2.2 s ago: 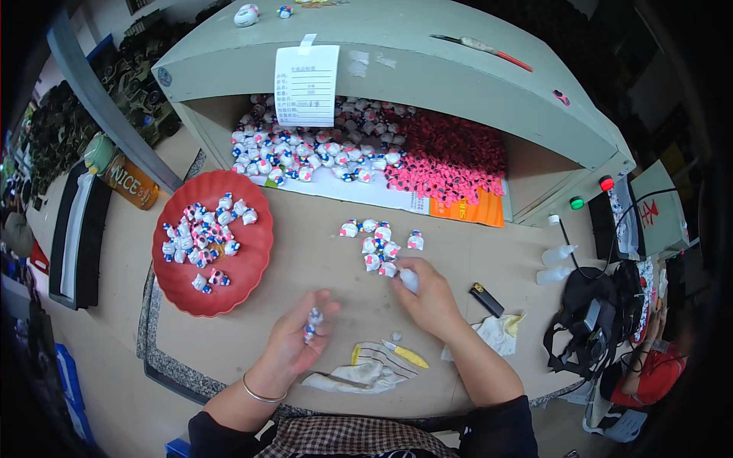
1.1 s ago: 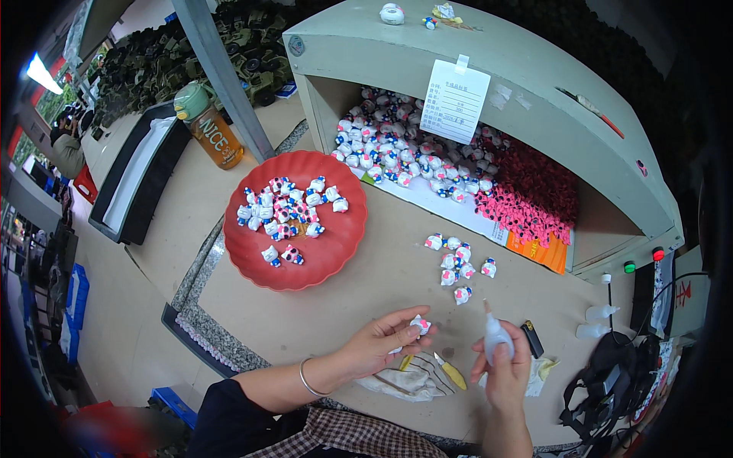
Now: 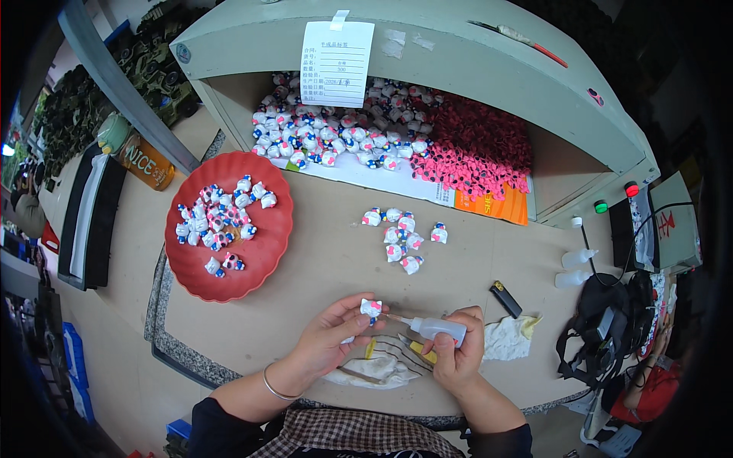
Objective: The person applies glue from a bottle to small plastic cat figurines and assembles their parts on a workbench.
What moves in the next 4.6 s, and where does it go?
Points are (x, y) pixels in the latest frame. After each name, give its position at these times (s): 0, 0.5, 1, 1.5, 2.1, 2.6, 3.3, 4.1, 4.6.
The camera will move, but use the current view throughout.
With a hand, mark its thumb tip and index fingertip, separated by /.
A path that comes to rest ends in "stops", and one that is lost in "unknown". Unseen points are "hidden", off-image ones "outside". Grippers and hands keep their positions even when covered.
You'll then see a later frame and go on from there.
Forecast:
translucent glue bottle: (440, 330) (438, 330) (433, 333) (442, 333) (437, 334) (434, 335) (492, 235) (489, 289) (429, 335)
white and blue cat figurine: (349, 340) (348, 341) (348, 339) (344, 327) (346, 330) (341, 328) (342, 329) (342, 329) (346, 334)
right hand: (438, 333)/(447, 321) (436, 333)/(445, 324) (427, 336)/(440, 325) (435, 336)/(447, 326) (431, 337)/(442, 327) (428, 337)/(440, 329) (478, 236)/(483, 229) (461, 284)/(465, 279) (398, 334)/(396, 331)

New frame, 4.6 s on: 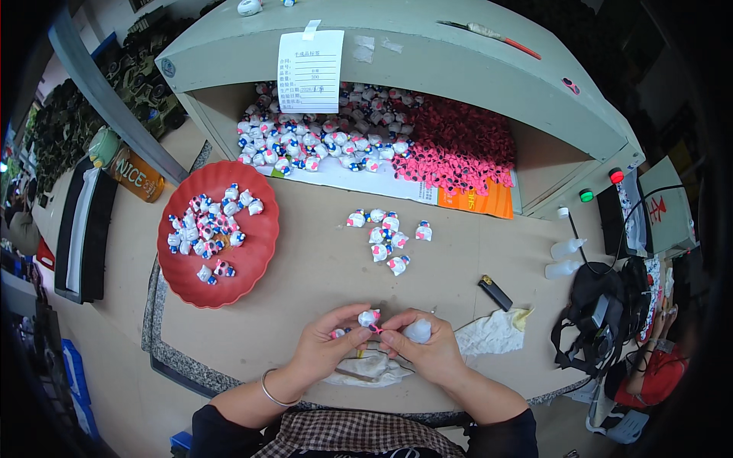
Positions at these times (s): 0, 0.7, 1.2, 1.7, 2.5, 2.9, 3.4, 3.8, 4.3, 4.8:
translucent glue bottle: (419, 331) (410, 325) (404, 325) (425, 298) (405, 319) (428, 328) (430, 324) (427, 324) (426, 326) (420, 329)
white and blue cat figurine: (369, 319) (374, 319) (372, 318) (221, 252) stops
white and blue cat figurine: (338, 334) hidden hidden (320, 306) (362, 322) (360, 308) stops
left hand: (366, 332)/(367, 305) (364, 327)/(372, 307) (361, 327)/(370, 305) (313, 295)/(318, 271) (362, 331)/(367, 303) (350, 318)/(363, 292) stops
right hand: (388, 331)/(386, 329) (380, 328)/(381, 314) (380, 327)/(384, 316) (411, 308)/(415, 286) (392, 334)/(397, 296) (434, 333)/(433, 315) (429, 327)/(436, 314) (425, 328)/(433, 315) (421, 329)/(430, 316) (414, 332)/(427, 320)

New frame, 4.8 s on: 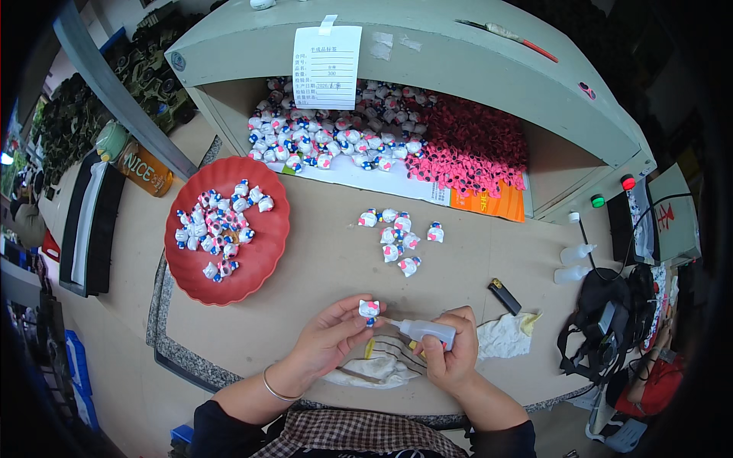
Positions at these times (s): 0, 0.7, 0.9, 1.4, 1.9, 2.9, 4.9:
translucent glue bottle: (428, 332) (434, 331) (433, 332) (431, 331) (435, 332) (479, 195) (413, 330)
white and blue cat figurine: (369, 310) (372, 312) (373, 313) (374, 313) (370, 311) (371, 315) (379, 321)
left hand: (360, 319)/(369, 296) (365, 324)/(370, 298) (366, 325)/(371, 298) (368, 327)/(372, 300) (366, 325)/(369, 298) (364, 326)/(370, 301) (370, 329)/(382, 310)
right hand: (422, 335)/(436, 323) (429, 334)/(440, 325) (427, 335)/(440, 325) (424, 336)/(437, 325) (427, 337)/(441, 325) (480, 199)/(487, 194) (388, 330)/(391, 320)

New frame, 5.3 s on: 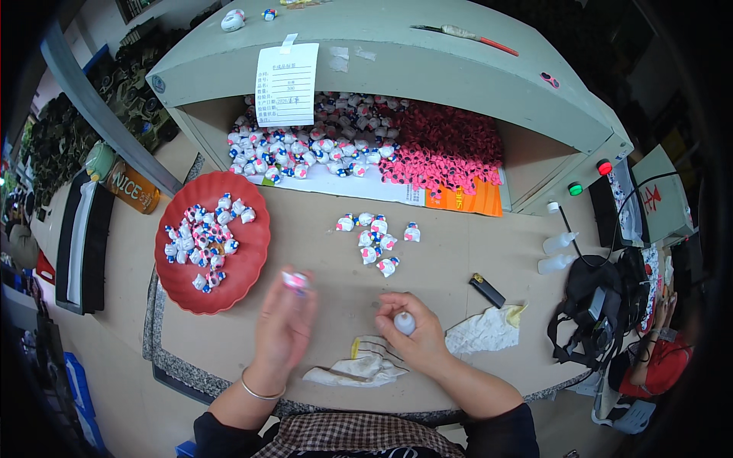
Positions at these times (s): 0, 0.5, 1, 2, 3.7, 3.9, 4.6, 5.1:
translucent glue bottle: (404, 323) (437, 289) (449, 283) (448, 313) (416, 324) stops
white and blue cat figurine: (295, 282) (229, 283) stops
white and blue cat figurine: (388, 266) (388, 266) (377, 279) (354, 303) (357, 310) stops
handful of white cat figurines: (373, 246) hidden hidden (339, 329) (341, 336) (340, 337) (338, 331) (338, 330)
left hand: (301, 301)/(309, 277) (392, 271)/(382, 239) (393, 265)/(388, 253) (346, 310)/(356, 290) (347, 317)/(355, 296) (346, 315)/(356, 297) (347, 313)/(351, 292) (352, 319)/(357, 295)
right hand: (381, 320)/(383, 301) (421, 291)/(426, 271) (432, 286)/(439, 262) (441, 320)/(447, 302) (408, 328)/(421, 315) (406, 329)/(420, 316) (416, 325)/(427, 316) (409, 326)/(421, 314)

